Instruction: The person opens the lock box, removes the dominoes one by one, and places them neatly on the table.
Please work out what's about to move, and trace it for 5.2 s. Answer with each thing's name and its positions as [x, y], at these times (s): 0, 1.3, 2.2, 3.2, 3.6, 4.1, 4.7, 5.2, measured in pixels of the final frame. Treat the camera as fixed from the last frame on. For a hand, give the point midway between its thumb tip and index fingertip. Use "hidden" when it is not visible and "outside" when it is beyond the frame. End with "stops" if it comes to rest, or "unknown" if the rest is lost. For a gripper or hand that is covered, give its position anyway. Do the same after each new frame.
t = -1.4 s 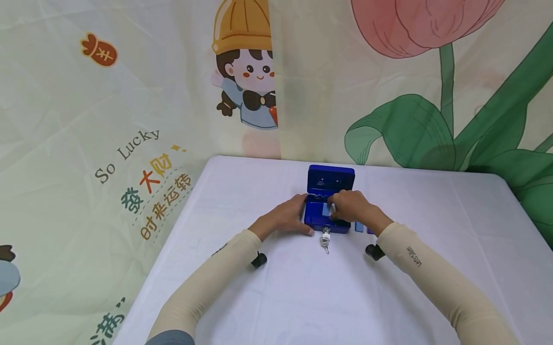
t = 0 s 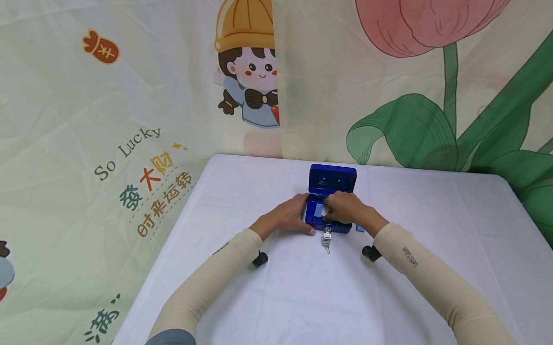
right hand: [309, 214] [298, 209] [302, 214] [303, 214] [302, 215] [305, 214] [309, 216] [312, 213]

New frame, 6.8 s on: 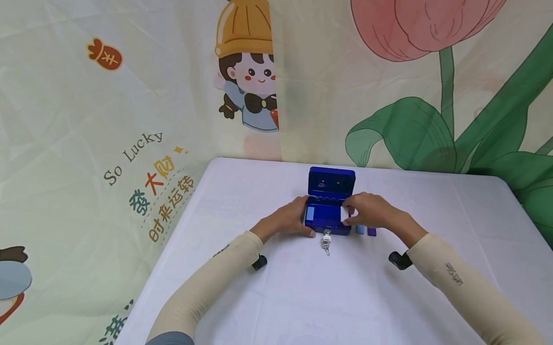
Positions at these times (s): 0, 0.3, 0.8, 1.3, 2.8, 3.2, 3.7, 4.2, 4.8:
white domino: [344, 214] [347, 214] [354, 214] [361, 213] [383, 223] [383, 226] [383, 227] stops
right hand: [328, 217] [332, 216] [339, 217] [345, 216] [365, 225] [364, 228] [364, 229] [364, 231] [362, 225]

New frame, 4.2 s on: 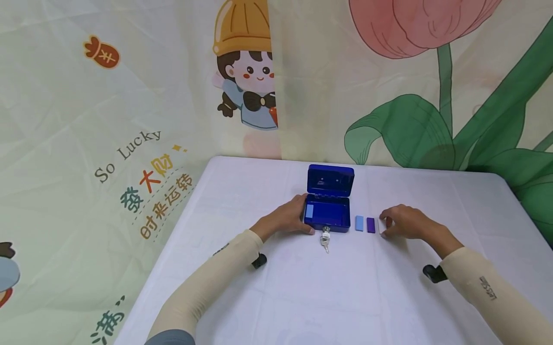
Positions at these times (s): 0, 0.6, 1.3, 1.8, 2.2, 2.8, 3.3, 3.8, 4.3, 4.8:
right hand: [363, 228] [361, 223] [331, 212] [310, 211] [300, 212] stops

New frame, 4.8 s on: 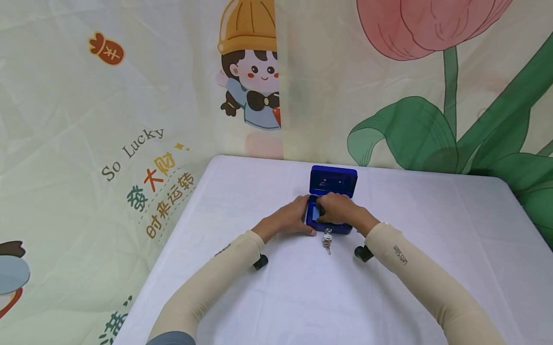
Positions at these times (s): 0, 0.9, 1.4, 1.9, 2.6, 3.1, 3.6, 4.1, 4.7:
light blue domino: [316, 213] [322, 212] [327, 211] [334, 212] [350, 213] [366, 217] [383, 218] [396, 223] [401, 228]
right hand: [301, 214] [308, 214] [313, 214] [319, 213] [336, 215] [351, 218] [366, 220] [379, 225] [383, 229]

